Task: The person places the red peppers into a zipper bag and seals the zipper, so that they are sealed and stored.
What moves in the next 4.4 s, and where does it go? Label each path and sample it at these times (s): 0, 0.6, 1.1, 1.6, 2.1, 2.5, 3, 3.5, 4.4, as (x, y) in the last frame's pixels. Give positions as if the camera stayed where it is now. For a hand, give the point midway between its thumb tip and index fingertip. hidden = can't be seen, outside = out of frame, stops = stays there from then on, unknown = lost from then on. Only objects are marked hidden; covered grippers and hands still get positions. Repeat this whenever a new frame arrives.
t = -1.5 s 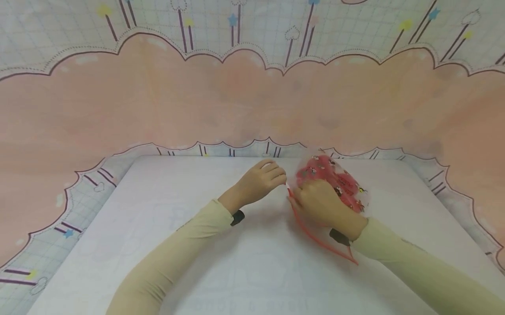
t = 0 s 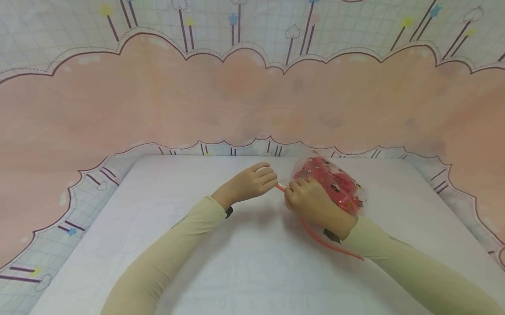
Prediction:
clear zipper bag of red peppers: (329, 199) (325, 197) (322, 192) (323, 190) (327, 190) (326, 190) (323, 186) (319, 182) (306, 177)
left hand: (267, 179) (266, 180) (262, 173) (267, 171) (281, 186) (282, 186) (276, 181) (270, 174) (251, 159)
right hand: (287, 195) (284, 197) (284, 195) (296, 197) (297, 197) (298, 197) (307, 204) (305, 204) (297, 212)

